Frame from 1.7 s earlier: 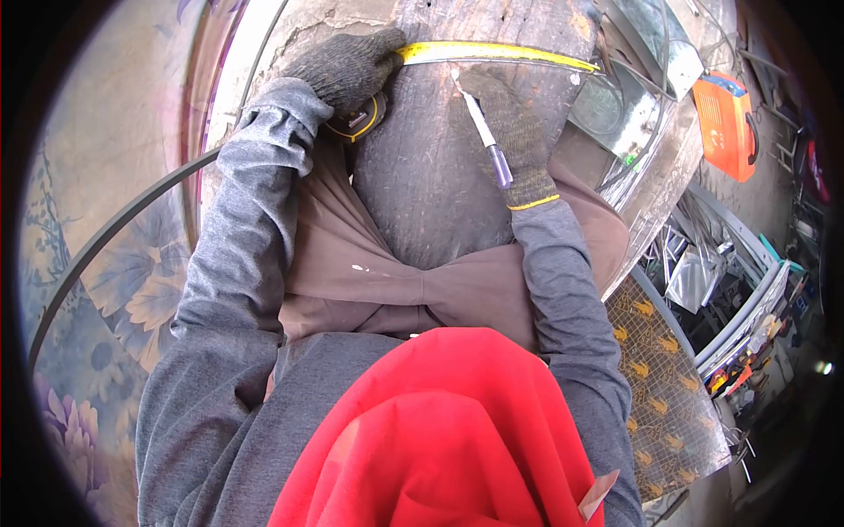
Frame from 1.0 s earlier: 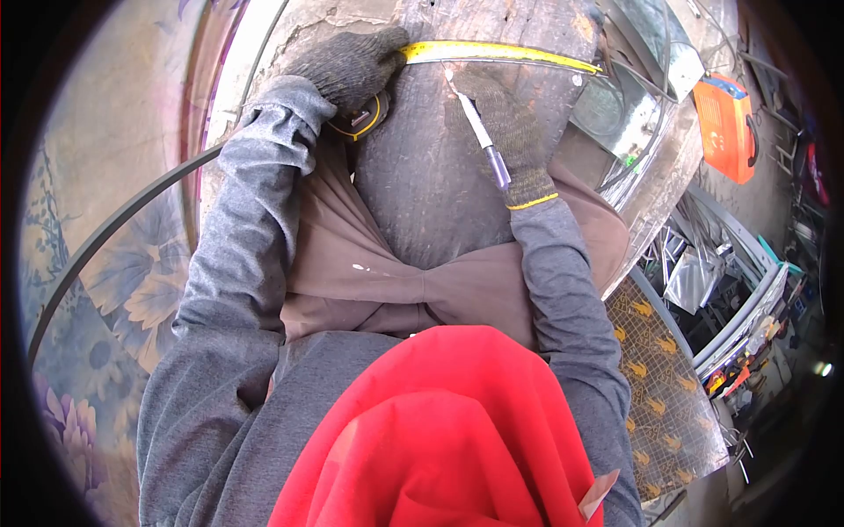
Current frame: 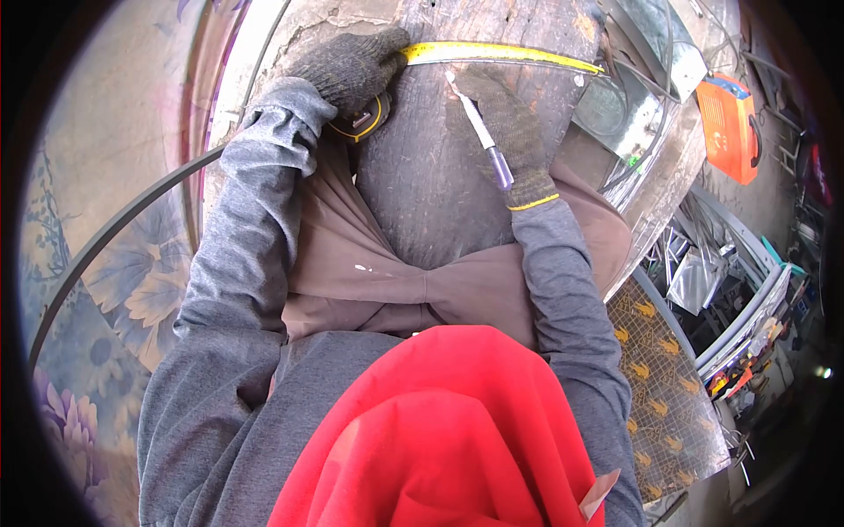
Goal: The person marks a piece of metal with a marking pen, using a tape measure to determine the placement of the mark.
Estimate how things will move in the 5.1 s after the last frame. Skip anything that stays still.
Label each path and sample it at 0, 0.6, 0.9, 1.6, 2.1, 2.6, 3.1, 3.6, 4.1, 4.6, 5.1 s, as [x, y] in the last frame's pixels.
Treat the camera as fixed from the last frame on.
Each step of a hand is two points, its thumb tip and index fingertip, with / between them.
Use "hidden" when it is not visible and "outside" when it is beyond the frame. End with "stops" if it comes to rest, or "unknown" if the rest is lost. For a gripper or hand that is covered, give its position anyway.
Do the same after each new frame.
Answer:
black and yellow tape measure: [364, 117] [365, 117] [366, 117] [366, 118] [370, 118] [369, 118] [368, 119] [370, 117] [335, 119] stops
white and purple marking pen: [483, 132] [472, 131] [470, 129] [473, 129] [463, 130] [464, 131] [471, 132] [477, 123] [480, 125] [479, 126] [485, 123]
left hand: [400, 57]/[401, 43] [399, 55]/[403, 44] [400, 53]/[404, 43] [399, 57]/[406, 44] [398, 59]/[409, 43] [402, 61]/[409, 45] [399, 59]/[408, 43] [404, 57]/[399, 48] [366, 71]/[361, 59] [370, 70]/[367, 58] [369, 73]/[369, 62]
right hand: [450, 104]/[455, 80] [436, 108]/[444, 77] [435, 110]/[443, 75] [435, 106]/[441, 80] [431, 109]/[435, 78] [437, 110]/[439, 75] [440, 107]/[442, 77] [457, 102]/[457, 71] [461, 103]/[461, 74] [464, 103]/[462, 80] [465, 98]/[469, 74]

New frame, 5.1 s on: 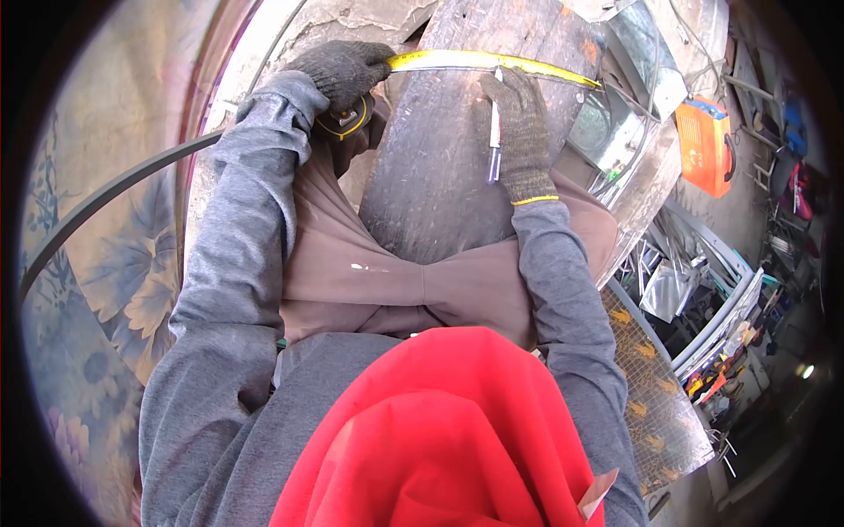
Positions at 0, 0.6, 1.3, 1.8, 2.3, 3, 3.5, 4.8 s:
black and yellow tape measure: [344, 116] [351, 115] [348, 111] [351, 113] [353, 112] [342, 115] [335, 117] [280, 126]
left hand: [387, 68]/[386, 57] [392, 67]/[389, 55] [394, 66]/[392, 57] [393, 65]/[396, 53] [396, 66]/[395, 57] [376, 96]/[387, 61] [369, 71]/[357, 63] [302, 81]/[308, 67]

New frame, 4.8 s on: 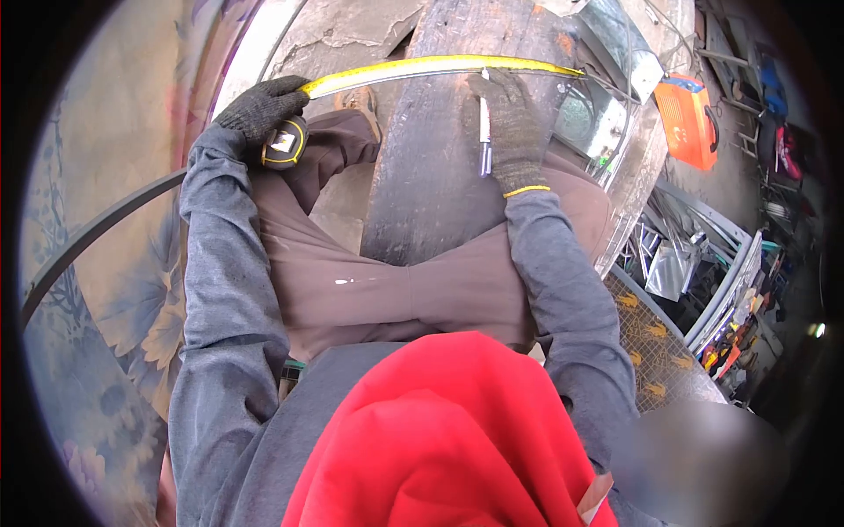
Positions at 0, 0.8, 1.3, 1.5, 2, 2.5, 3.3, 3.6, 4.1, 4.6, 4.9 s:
right hand: [471, 103]/[473, 83] [459, 113]/[459, 88] [453, 107]/[450, 85] [460, 105]/[453, 83] [458, 104]/[456, 81] [457, 89]/[461, 66] [446, 97]/[444, 71] [447, 103]/[443, 76] [443, 100]/[440, 77] [444, 101]/[445, 77] [446, 99]/[448, 78]

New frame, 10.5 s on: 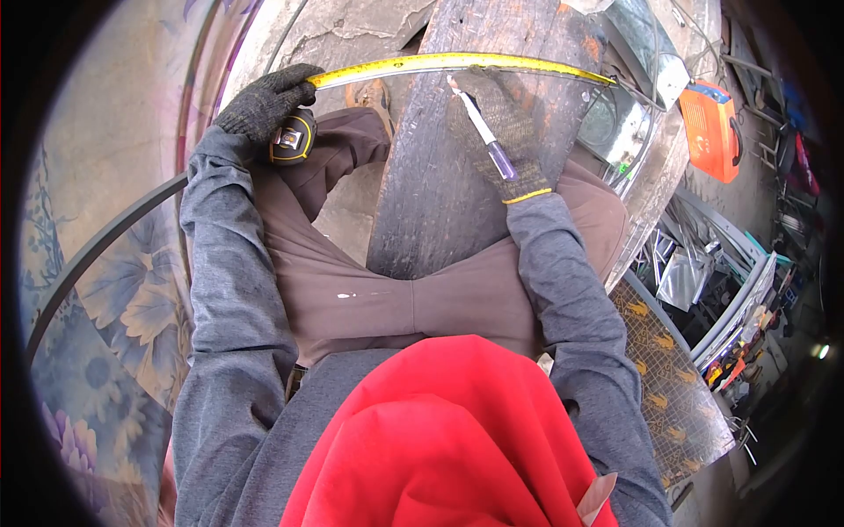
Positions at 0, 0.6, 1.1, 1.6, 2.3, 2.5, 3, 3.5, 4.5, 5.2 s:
white and purple marking pen: [481, 126] [486, 129] [471, 134] [469, 132] [471, 131] [476, 130] [461, 132] [461, 132] [448, 134] [448, 134]
right hand: [459, 110]/[457, 75] [450, 112]/[450, 80] [442, 114]/[447, 78] [446, 110]/[445, 81] [447, 110]/[445, 83] [446, 110]/[441, 84] [432, 107]/[434, 83] [429, 114]/[430, 84] [425, 112]/[418, 82] [424, 114]/[422, 84]

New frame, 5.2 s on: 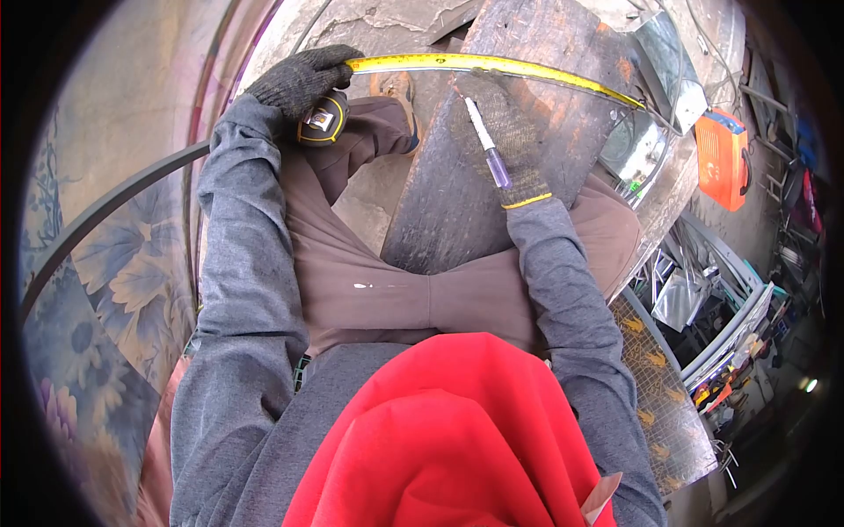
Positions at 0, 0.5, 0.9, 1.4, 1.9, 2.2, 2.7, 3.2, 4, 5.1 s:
white and purple marking pen: [481, 133] [484, 133] [483, 133] [478, 130] [480, 127] [480, 128] [463, 131] [471, 132] [468, 130] [458, 129]
right hand: [459, 110]/[462, 81] [464, 111]/[471, 75] [460, 107]/[463, 75] [462, 110]/[465, 77] [462, 104]/[458, 80] [457, 111]/[457, 79] [433, 111]/[440, 77] [440, 108]/[444, 76] [440, 106]/[442, 74] [430, 107]/[434, 78]

